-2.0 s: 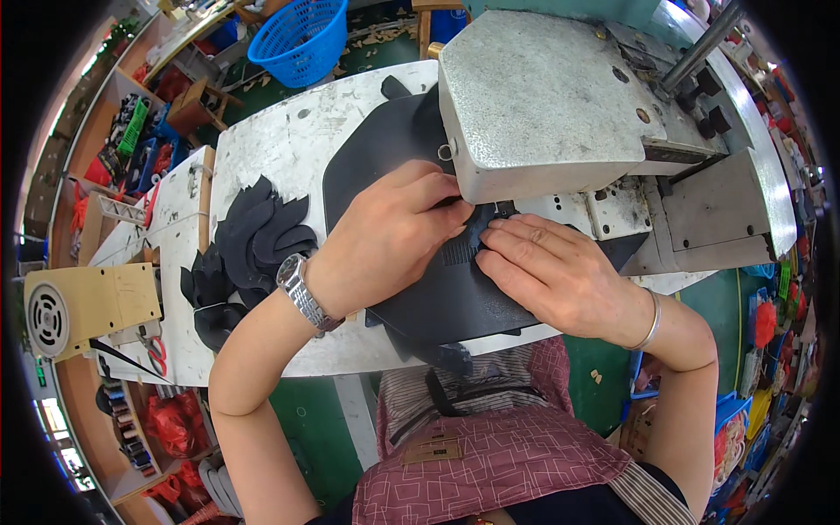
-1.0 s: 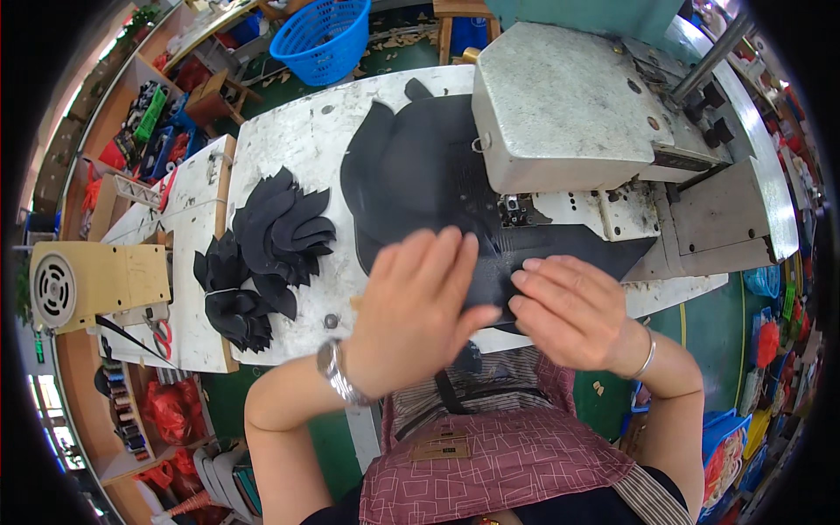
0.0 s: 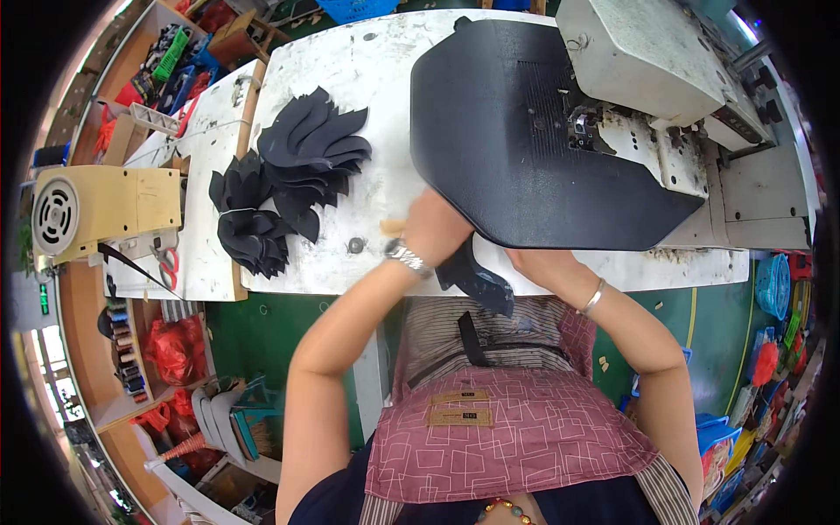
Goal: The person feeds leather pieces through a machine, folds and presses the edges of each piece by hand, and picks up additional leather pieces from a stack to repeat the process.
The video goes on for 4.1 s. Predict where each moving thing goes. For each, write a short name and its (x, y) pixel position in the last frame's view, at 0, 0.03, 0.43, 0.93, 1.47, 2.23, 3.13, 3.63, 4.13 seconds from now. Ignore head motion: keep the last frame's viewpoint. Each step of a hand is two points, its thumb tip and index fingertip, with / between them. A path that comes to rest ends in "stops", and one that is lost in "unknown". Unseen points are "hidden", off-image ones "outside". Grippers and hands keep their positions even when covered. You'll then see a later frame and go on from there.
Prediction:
curved black leather piece: (466, 272) (466, 273) (439, 335) (528, 225) (512, 212) (547, 188) (573, 158) (565, 147) (560, 142)
left hand: (457, 196)/(449, 184) (475, 205)/(465, 191) (451, 323)/(463, 290) (535, 197)/(551, 167) (533, 176)/(559, 141) (530, 164)/(555, 126) (556, 166)/(548, 104) (529, 118)/(536, 77) (543, 134)/(539, 91)
right hand: (503, 248)/(498, 224) (500, 246)/(496, 221) (522, 328)/(517, 329) (577, 222)/(571, 188) (576, 208)/(571, 167) (561, 298)/(563, 249) (653, 211)/(644, 178) (644, 214)/(635, 183) (616, 227)/(608, 201)

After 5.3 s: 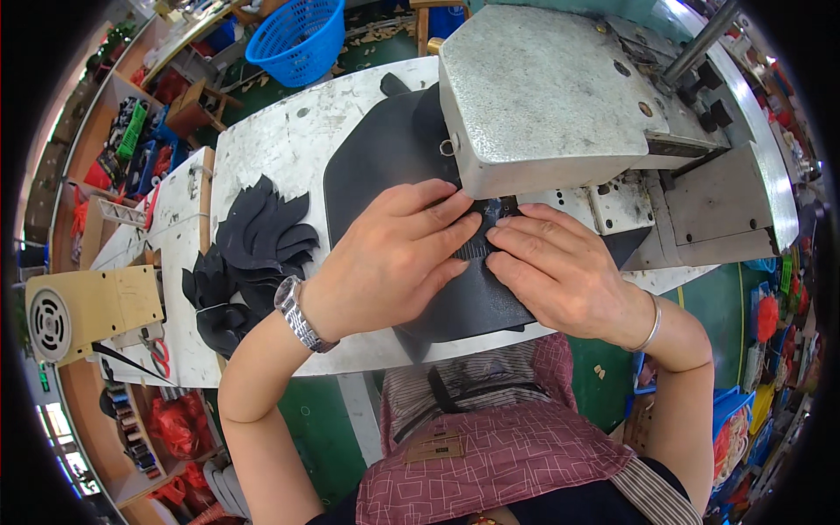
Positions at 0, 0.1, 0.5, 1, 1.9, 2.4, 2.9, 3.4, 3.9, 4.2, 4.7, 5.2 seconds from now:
curved black leather piece: (433, 144) (429, 138) (399, 138) (370, 149) (462, 317) (499, 401) (504, 433) (542, 423) (487, 396) (490, 388) (490, 400) (491, 433)
left hand: (452, 271)/(479, 221) (456, 275)/(478, 216) (461, 286)/(479, 204) (469, 260)/(459, 183) (432, 406)/(425, 394) (466, 389)/(478, 364) (488, 423)/(493, 410) (494, 447)/(489, 447) (464, 396)/(467, 380) (466, 392)/(467, 382) (471, 387)/(473, 372) (477, 433)/(466, 430)
right hand: (514, 283)/(506, 260) (513, 283)/(505, 260) (510, 272)/(507, 252) (511, 277)/(509, 256) (470, 395)/(480, 368) (492, 397)/(493, 383) (500, 416)/(513, 419) (557, 345)/(553, 333) (486, 405)/(483, 393) (487, 392)/(494, 383) (494, 400)/(500, 395) (494, 431)/(510, 427)

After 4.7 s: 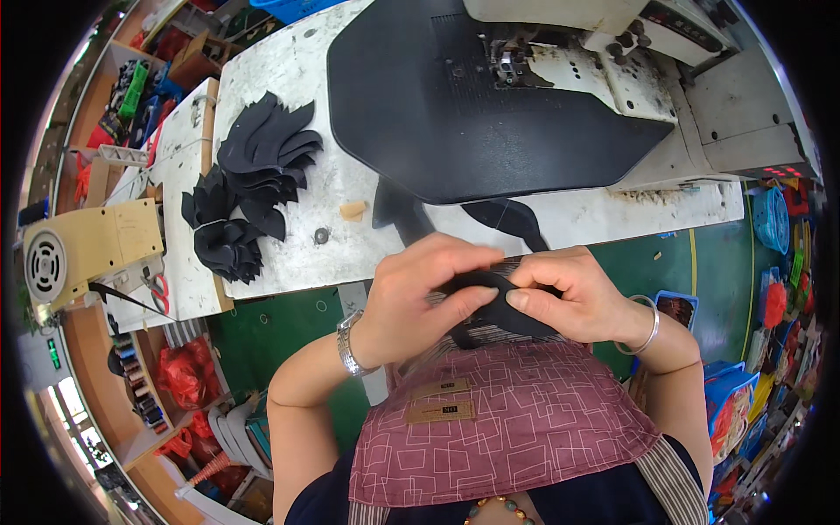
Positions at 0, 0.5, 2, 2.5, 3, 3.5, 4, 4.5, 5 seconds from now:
curved black leather piece: (505, 299) (505, 341) (446, 256) (431, 277) (199, 156) (255, 137) stops
curved black leather piece: (404, 214) (404, 214) (404, 214) (404, 214) (404, 214) (398, 221) (452, 268) (483, 97) (472, 81)
left hand: (484, 280)/(488, 257) (490, 340)/(477, 336) (402, 242)/(457, 234) (417, 270)/(413, 233) (225, 175)/(226, 155) (412, 163)/(404, 153) (465, 296)/(479, 218) (458, 179)/(487, 126) (465, 149)/(483, 103)
right hand: (510, 298)/(517, 295) (511, 337)/(529, 333) (502, 310)/(482, 283) (517, 305)/(496, 268) (516, 250)/(510, 236) (494, 200)/(495, 178) (520, 320)/(525, 352) (528, 165)/(514, 129) (524, 148)/(509, 111)

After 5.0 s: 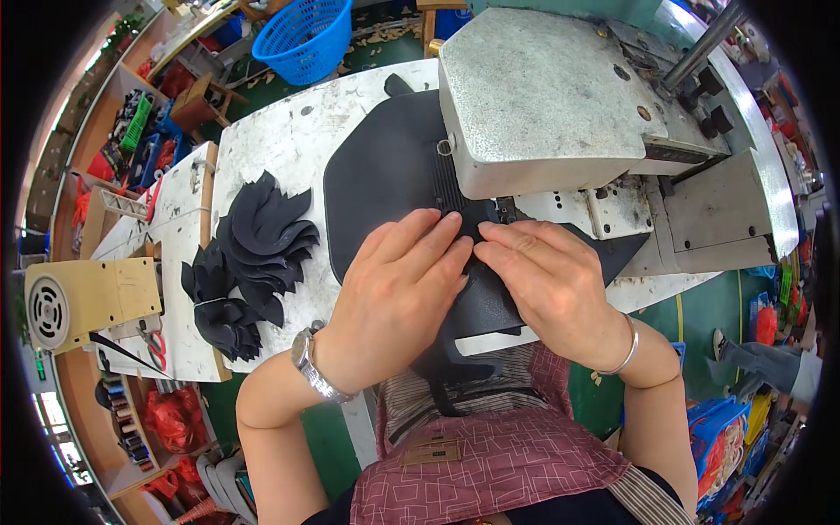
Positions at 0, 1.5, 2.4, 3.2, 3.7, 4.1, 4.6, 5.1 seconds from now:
curved black leather piece: (453, 302) (492, 268) (503, 235) (487, 221) (468, 212) (454, 188) (429, 130) (395, 132)
left hand: (450, 282)/(467, 243) (472, 272)/(468, 206) (465, 227)/(452, 184) (450, 179)/(458, 152) (457, 172)/(463, 135) (450, 220)/(458, 173) (445, 230)/(465, 211) (457, 244)/(463, 198)
right hand: (503, 278)/(490, 248) (540, 336)/(532, 284) (590, 263)/(577, 235) (552, 287)/(544, 272) (523, 296)/(507, 272) (515, 284)/(500, 260) (513, 283)/(502, 263) (516, 277)/(512, 257)

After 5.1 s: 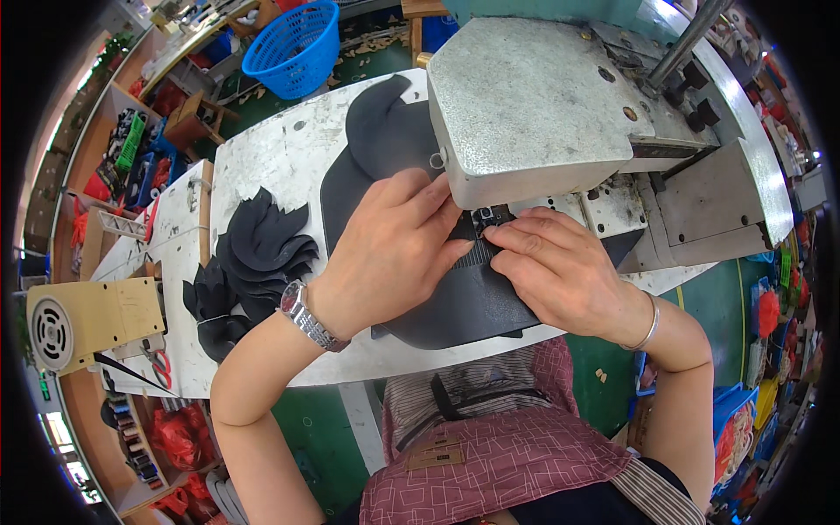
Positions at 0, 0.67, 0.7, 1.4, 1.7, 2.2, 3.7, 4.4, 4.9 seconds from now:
curved black leather piece: (387, 144) (381, 249) (378, 249) (253, 245) stops
curved black leather piece: (381, 332) (381, 332) (381, 332) (397, 316) (357, 344) (447, 288) (460, 290) (490, 252) (489, 239)
left hand: (454, 252)/(457, 207) (363, 237)/(343, 199) (349, 209)/(321, 175) (414, 248)/(407, 237) (356, 328)/(359, 303) (415, 339)/(450, 304) (449, 264)/(469, 223) (445, 246)/(461, 204) (448, 225)/(448, 188)
right hand: (514, 281)/(508, 262) (478, 357)/(468, 329) (475, 355)/(464, 329) (455, 319)/(446, 292) (462, 335)/(449, 315) (502, 308)/(493, 297) (497, 343)/(496, 300) (584, 265)/(574, 242) (576, 261)/(560, 233)

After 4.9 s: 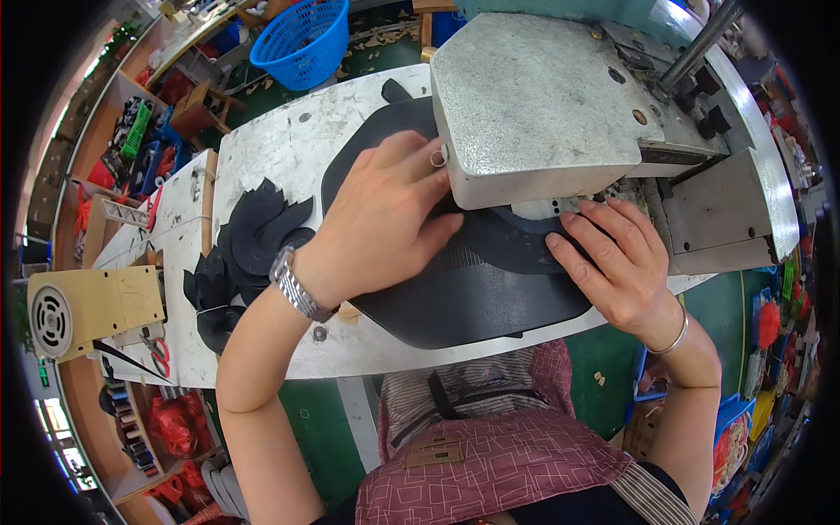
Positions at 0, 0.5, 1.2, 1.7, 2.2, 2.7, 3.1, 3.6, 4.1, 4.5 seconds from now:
curved black leather piece: (492, 239) (475, 227) (464, 219) (443, 164) (418, 133) (370, 153) (364, 233) (240, 201) (254, 238) (254, 238)
curved black leather piece: hidden hidden (504, 338) (504, 338) (504, 338) (504, 338) (504, 338) (504, 338) (426, 335) (478, 361)
left hand: (451, 223)/(452, 186) (440, 180)/(439, 152) (460, 202)/(459, 149) (448, 241)/(461, 226) (454, 240)/(458, 217) (467, 237)/(455, 201) (440, 336)/(445, 290) (243, 204)/(237, 178) (419, 284)/(420, 281) (466, 390)/(478, 340)
right hand: (579, 266)/(564, 236) (567, 276)/(554, 255) (518, 293)/(505, 271) (516, 284)/(502, 262) (516, 281)/(505, 258) (514, 275)/(505, 255) (492, 342)/(483, 319) (477, 393)/(463, 387) (444, 385)/(432, 353) (500, 381)/(492, 376)

